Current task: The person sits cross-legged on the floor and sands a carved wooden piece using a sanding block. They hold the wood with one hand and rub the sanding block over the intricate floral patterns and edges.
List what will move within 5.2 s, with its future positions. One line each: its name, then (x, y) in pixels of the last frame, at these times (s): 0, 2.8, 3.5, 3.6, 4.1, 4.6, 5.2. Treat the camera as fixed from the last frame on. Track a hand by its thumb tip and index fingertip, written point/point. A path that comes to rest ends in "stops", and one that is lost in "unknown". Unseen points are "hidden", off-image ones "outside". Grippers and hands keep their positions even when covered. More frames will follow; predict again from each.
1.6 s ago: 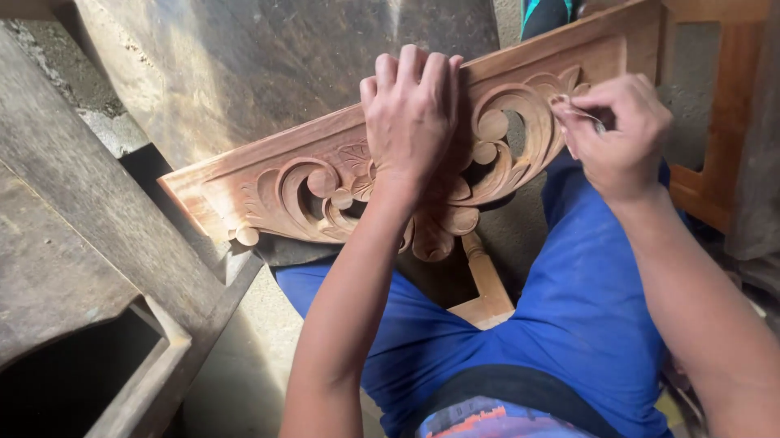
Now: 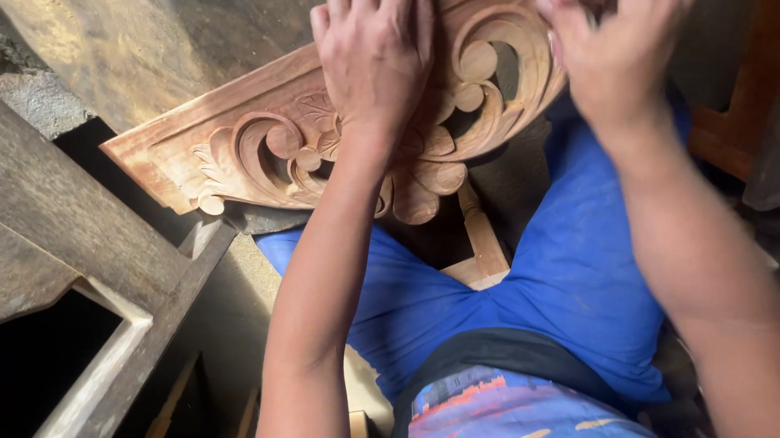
carved wooden floral panel: (384, 109) (386, 115) (399, 115) (397, 111) (395, 103) (384, 123) (384, 123)
folded reddish sandpaper piece: hidden hidden (557, 126) (549, 121) (554, 117) (601, 275) (487, 360)
left hand: outside/(405, 11) (424, 9)/(405, 18) outside outside outside (605, 287)/(615, 231) (472, 330)/(471, 322)

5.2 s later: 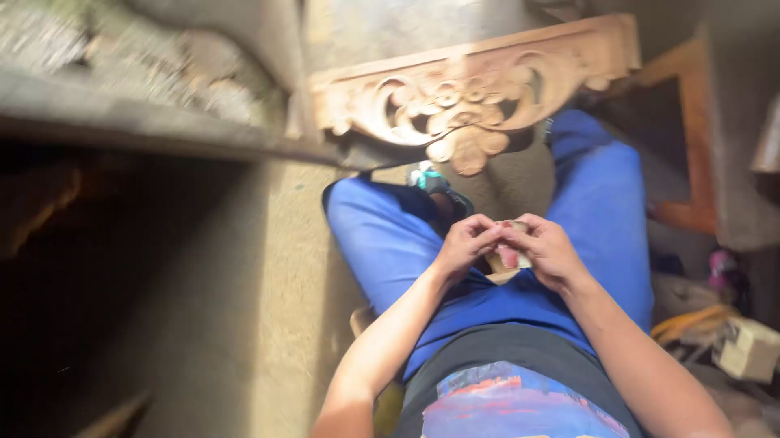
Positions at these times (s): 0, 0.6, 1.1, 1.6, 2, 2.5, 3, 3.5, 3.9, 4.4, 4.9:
carved wooden floral panel: (464, 99) (464, 99) (464, 99) (464, 99) (464, 99) (464, 99) (464, 99) (466, 115) (467, 120) stops
folded reddish sandpaper piece: (509, 246) (505, 269) (510, 270) (552, 240) (552, 155) (547, 140) (588, 100) (568, 82) (563, 73) (565, 69) (579, 40)
left hand: (499, 230)/(498, 231) outside unknown
right hand: (501, 231)/(504, 234) (494, 261)/(494, 257) (489, 258)/(498, 259) (539, 226)/(543, 221) (548, 140)/(552, 141) (541, 126)/(544, 132) (582, 88)/(583, 92) (572, 66)/(575, 72) (571, 62)/(576, 62) (576, 59)/(578, 59) (582, 20)/(585, 22)

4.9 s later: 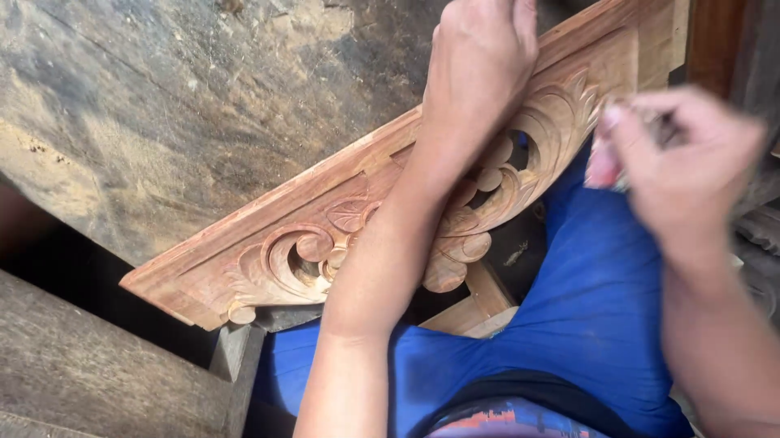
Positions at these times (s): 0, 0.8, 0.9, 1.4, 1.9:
folded reddish sandpaper piece: (608, 156) (547, 114) (565, 75) (559, 188) (498, 143)
left hand: outside/(507, 15) outside/(503, 18) outside/(498, 17) outside/(486, 10) outside/(460, 29)
right hand: (605, 97)/(616, 109) (541, 104)/(560, 102) (571, 61)/(575, 82) (552, 156)/(563, 159) (502, 127)/(512, 130)

